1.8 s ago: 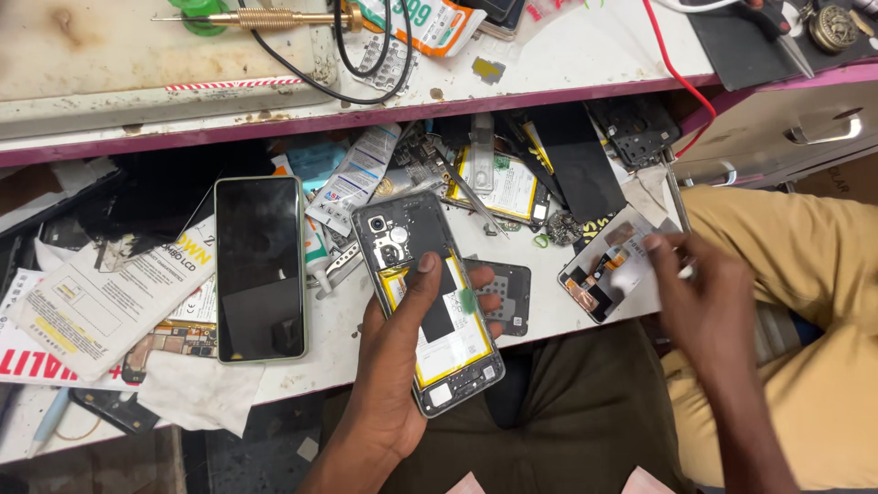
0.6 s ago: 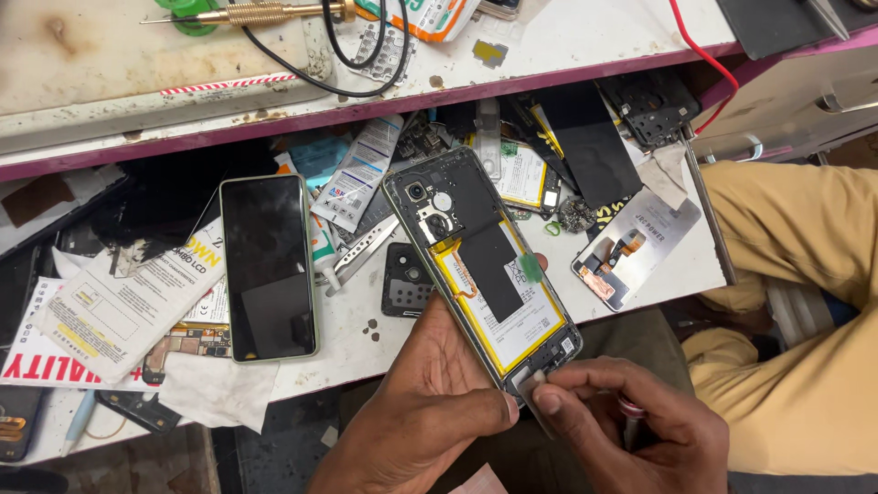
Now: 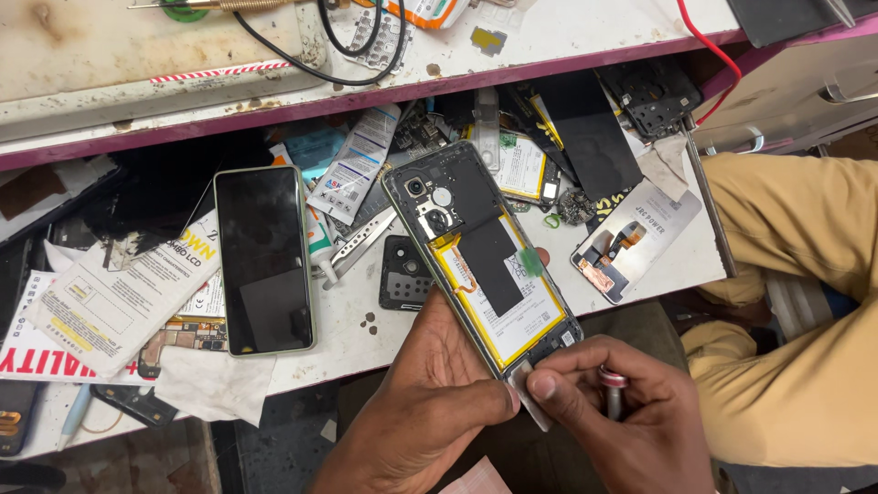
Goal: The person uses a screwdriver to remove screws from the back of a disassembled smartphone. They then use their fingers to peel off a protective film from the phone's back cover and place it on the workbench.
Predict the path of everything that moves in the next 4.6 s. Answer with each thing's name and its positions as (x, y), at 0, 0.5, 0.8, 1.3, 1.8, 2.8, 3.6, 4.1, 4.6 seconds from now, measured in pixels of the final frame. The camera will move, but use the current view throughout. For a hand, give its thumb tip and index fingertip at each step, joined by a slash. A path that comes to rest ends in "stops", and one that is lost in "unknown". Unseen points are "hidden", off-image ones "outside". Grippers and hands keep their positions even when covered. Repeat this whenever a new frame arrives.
silver screwdriver with red cap: (613, 403) (603, 413) (616, 422) (616, 414) (616, 420) (607, 410) (615, 418) (602, 436) (594, 427)
thin metal pry blade: (531, 397) (533, 390) (534, 396) (534, 399) (531, 395) (532, 397) (533, 390) (545, 386) (541, 361)
left hand: (516, 402)/(509, 252) (513, 401)/(507, 250) (517, 403)/(497, 246) (523, 393)/(506, 248) (514, 395)/(507, 252) (522, 381)/(504, 255) (523, 388)/(511, 251) (530, 376)/(509, 260) (507, 350)/(501, 245)
right hand: (540, 380)/(539, 377) (544, 371)/(543, 369) (546, 380)/(551, 364) (545, 384)/(543, 365) (545, 378)/(544, 358) (538, 377)/(535, 359) (545, 374)/(552, 357) (555, 362)/(543, 357) (555, 342)/(539, 332)

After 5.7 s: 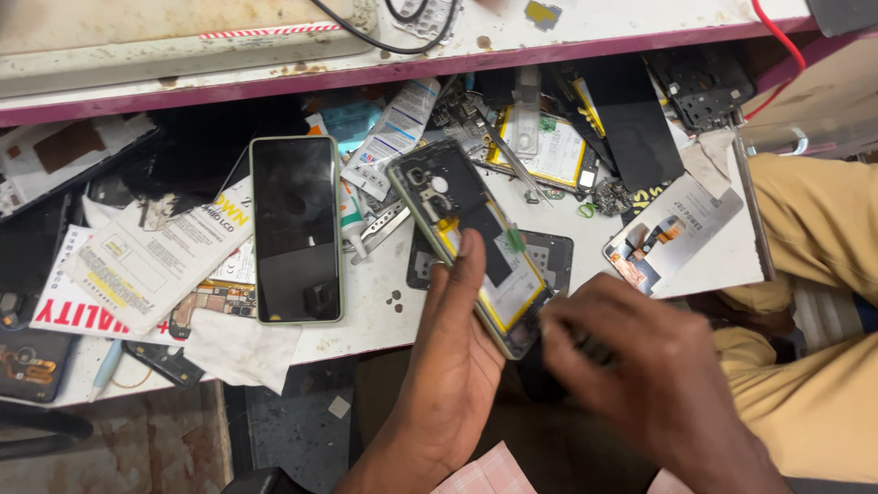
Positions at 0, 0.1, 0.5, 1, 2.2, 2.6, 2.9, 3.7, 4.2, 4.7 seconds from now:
opened smartphone with yellow-edged battery: (469, 248) (437, 243) (391, 249) (397, 244) (415, 256) (404, 250) (407, 249) (393, 256) (408, 263) (412, 264)
silver screwdriver with red cap: hidden hidden hidden (611, 348) (632, 337) (692, 355) (649, 377) (598, 359) (589, 361) (598, 363)
thin metal pry blade: hidden hidden hidden (480, 341) (497, 325) (475, 311) stops
left hand: (461, 247)/(490, 215) (428, 237)/(457, 209) (393, 240)/(419, 221) (455, 352)/(421, 221) (467, 374)/(464, 259) (460, 356)/(449, 255) (469, 353)/(454, 258) (467, 350)/(441, 258) (477, 353)/(451, 261) (481, 359)/(457, 264)
right hand: (554, 334)/(557, 314) (564, 307)/(567, 283) (542, 277)/(536, 258) (537, 334)/(545, 304) (567, 315)/(570, 285) (738, 321)/(703, 305) (643, 368)/(683, 369) (583, 356)/(624, 362) (571, 376)/(598, 334) (589, 365)/(611, 312)

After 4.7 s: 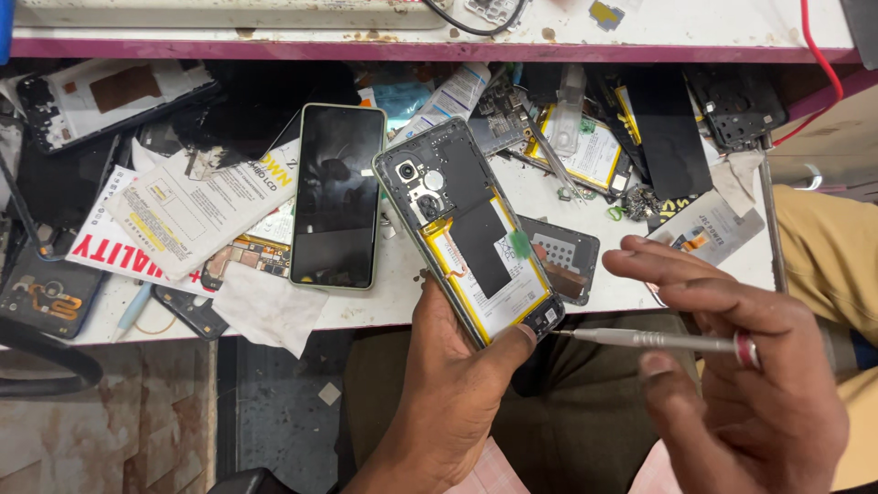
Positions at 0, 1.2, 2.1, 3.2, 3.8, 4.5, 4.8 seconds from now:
opened smartphone with yellow-edged battery: (468, 239) (466, 236) (468, 236) (515, 250) (599, 319) (607, 337) (538, 356)
silver screwdriver with red cap: (661, 340) (674, 341) (686, 340) (672, 304) (727, 376) hidden hidden
thin metal pry blade: (565, 280) (565, 280) (565, 280) (622, 259) hidden hidden hidden
left hand: (528, 335)/(510, 244) (523, 333)/(506, 237) (524, 335)/(507, 241) (533, 357)/(546, 260) (512, 335)/(523, 267) (428, 242)/(486, 240) (427, 252)/(497, 232)
right hand: (650, 344)/(681, 293) (665, 327)/(715, 304) (695, 320)/(706, 299) (639, 295)/(616, 288) (677, 319)/(654, 308) (617, 379)/(645, 337) (622, 399)/(600, 347)

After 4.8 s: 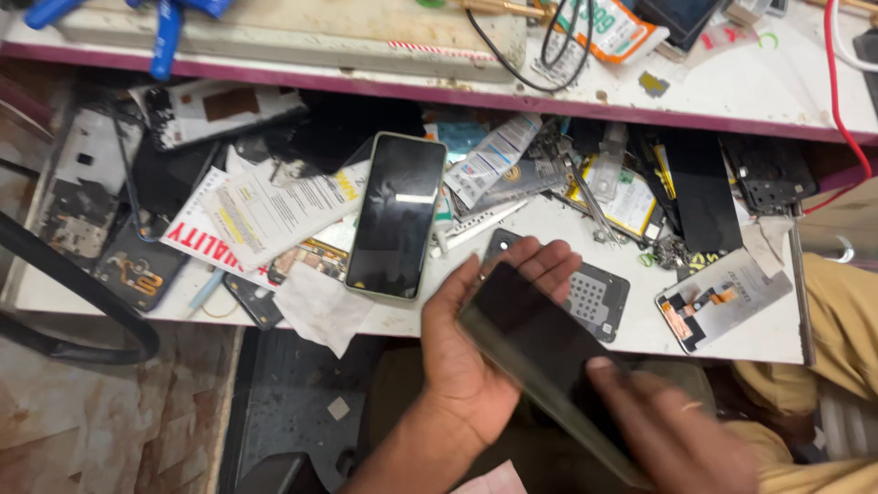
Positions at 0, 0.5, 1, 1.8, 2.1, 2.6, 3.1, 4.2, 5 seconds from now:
opened smartphone with yellow-edged battery: (562, 373) (610, 378) (752, 364) (618, 381) (642, 372) (696, 385) (627, 364) (653, 375) (618, 488)
left hand: (468, 263)/(535, 250) (528, 262)/(602, 262) (544, 269)/(597, 261) (520, 265)/(590, 258) (523, 277)/(579, 268) (525, 266)/(584, 258) (527, 272)/(586, 263) (600, 319)/(598, 282) (607, 406)/(604, 392)
right hand: (643, 423)/(625, 369) (672, 424)/(672, 386) (750, 410)/(783, 384) (683, 434)/(669, 376) (703, 430)/(691, 367) (709, 407)/(717, 358) (717, 426)/(687, 370) (681, 438)/(668, 397) (687, 440)/(695, 425)

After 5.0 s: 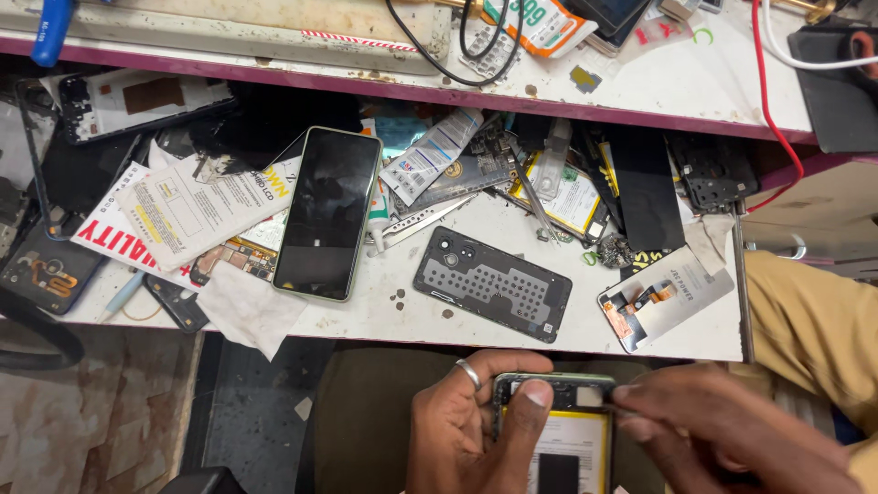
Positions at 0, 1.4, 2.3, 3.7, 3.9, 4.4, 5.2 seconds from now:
opened smartphone with yellow-edged battery: (553, 460) (519, 471) (548, 476) (559, 474) (568, 479) (582, 484) (574, 479)
silver screwdriver with red cap: hidden (649, 467) (644, 447) (670, 431) (672, 425) (660, 412) (678, 422)
thin metal pry blade: hidden (581, 424) (562, 405) (575, 420) (577, 427) (588, 442) (594, 416)
left hand: (543, 382)/(546, 372) (522, 398)/(522, 407) (522, 382)/(550, 399) (565, 426)/(574, 421) (571, 433)/(581, 427) (579, 448)/(590, 451) (572, 438)/(589, 426)
right hand: (617, 413)/(624, 399) (587, 427)/(587, 412) (581, 420)/(582, 397) (597, 426)/(595, 407) (598, 427)/(594, 411) (602, 424)/(600, 422) (619, 404)/(618, 402)

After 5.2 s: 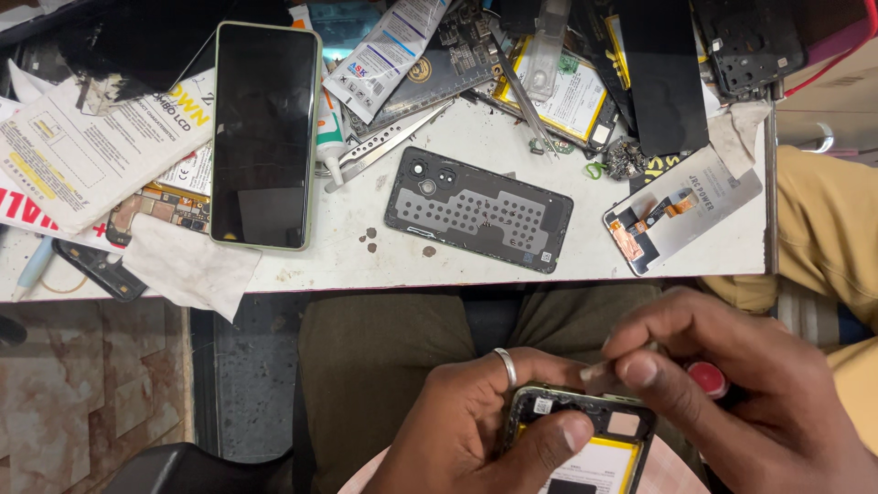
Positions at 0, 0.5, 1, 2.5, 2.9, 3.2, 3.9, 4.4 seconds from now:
opened smartphone with yellow-edged battery: (579, 464) (524, 428) (563, 387) (501, 366) (520, 354) (541, 350) (547, 342) (568, 343)
silver screwdriver with red cap: (707, 381) (684, 382) (663, 383) hidden (840, 266) (750, 228) (731, 189) (730, 177)
thin metal pry blade: (601, 375) hidden hidden (749, 197) (711, 200) (711, 200) (711, 200) hidden
left hand: (576, 417)/(596, 394) (513, 340)/(518, 329) (508, 220)/(501, 225) (516, 315)/(494, 282) (543, 343)/(504, 264) (555, 379)/(522, 256) (562, 391)/(519, 245) (575, 408)/(535, 252)
right hand: (633, 362)/(631, 358) (598, 382)/(564, 381) (576, 398)/(581, 419) (781, 197)/(765, 205) (810, 201)/(804, 191) (769, 171)/(805, 134) (736, 202)/(751, 177) (733, 191)/(754, 163)

